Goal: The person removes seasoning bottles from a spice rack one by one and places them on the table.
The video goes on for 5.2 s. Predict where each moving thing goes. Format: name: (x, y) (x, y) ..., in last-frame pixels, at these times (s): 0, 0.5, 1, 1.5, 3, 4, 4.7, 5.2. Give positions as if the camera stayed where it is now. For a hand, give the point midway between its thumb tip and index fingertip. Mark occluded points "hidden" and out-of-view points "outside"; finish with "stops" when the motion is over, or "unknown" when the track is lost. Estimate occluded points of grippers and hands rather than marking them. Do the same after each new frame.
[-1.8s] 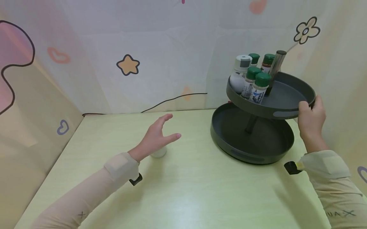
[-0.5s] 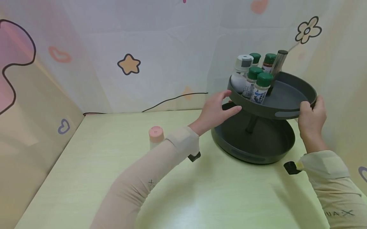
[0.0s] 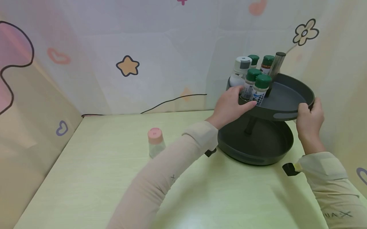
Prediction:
green-capped spice bottle with blue-white label: (260, 90) (260, 90) (260, 90) (260, 90) (263, 79) (251, 77) (238, 87) (227, 98)
left hand: (246, 96) (254, 96) (256, 97) (256, 97) (260, 87) (250, 83) (240, 90) (231, 101)

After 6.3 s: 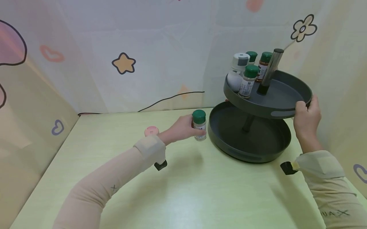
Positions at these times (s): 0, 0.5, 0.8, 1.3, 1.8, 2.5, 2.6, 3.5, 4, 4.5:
green-capped spice bottle with blue-white label: (200, 125) (191, 133) (185, 138) (177, 143) (173, 144) (164, 143) stops
pink-capped glass shaker: (151, 132) (151, 132) (151, 132) (151, 132) (151, 132) (146, 141) stops
left hand: (204, 127) (195, 134) (190, 138) (182, 139) (177, 140) (169, 139) (168, 139) (162, 139) (172, 136) (182, 136)
right hand: (296, 102) (296, 102) (296, 102) (296, 102) (296, 102) (296, 102) (296, 102) (296, 99) (279, 102) (283, 105)

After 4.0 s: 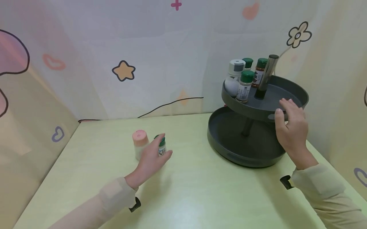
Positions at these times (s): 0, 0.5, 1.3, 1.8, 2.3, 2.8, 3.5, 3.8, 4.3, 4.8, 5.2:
green-capped spice bottle with dark-printed label: (244, 87) (244, 87) (244, 87) (244, 87) (244, 87) (255, 89) stops
left hand: (170, 140) (180, 141) (200, 133) (220, 114) (241, 100) (251, 93) (254, 91) (254, 92) (255, 97) (256, 97) (258, 95)
right hand: (276, 105) (280, 109) (292, 103) (290, 105) (292, 107) stops

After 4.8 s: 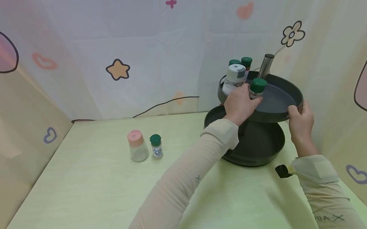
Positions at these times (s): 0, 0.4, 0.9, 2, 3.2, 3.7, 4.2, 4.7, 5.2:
green-capped spice bottle with dark-printed label: (256, 92) (255, 89) (255, 79) (188, 129) (176, 145) stops
left hand: (252, 96) (254, 94) (253, 81) (192, 129) (179, 141) (179, 142) (178, 143) (178, 142) (179, 138)

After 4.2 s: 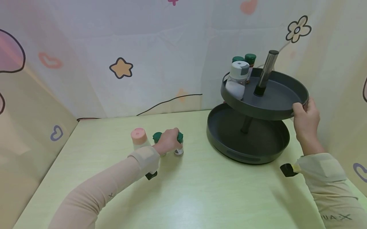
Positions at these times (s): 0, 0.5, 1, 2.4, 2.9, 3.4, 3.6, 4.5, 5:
left hand: (182, 141) (181, 140) (182, 137) (182, 134) (183, 134) stops
right hand: (291, 104) (291, 104) (291, 104) (273, 107) (283, 104) (287, 101) (290, 99) (295, 104) (294, 102)

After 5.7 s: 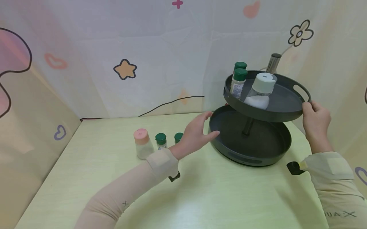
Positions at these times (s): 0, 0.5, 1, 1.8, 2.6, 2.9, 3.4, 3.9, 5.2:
white-capped glass salt shaker: (260, 92) (260, 92) (260, 92) (262, 91) (262, 91) (262, 91) (262, 91) (262, 91) (262, 76)
left hand: (214, 121) (233, 110) (244, 103) (256, 95) (259, 95) (259, 96) (259, 94) (259, 94) (261, 76)

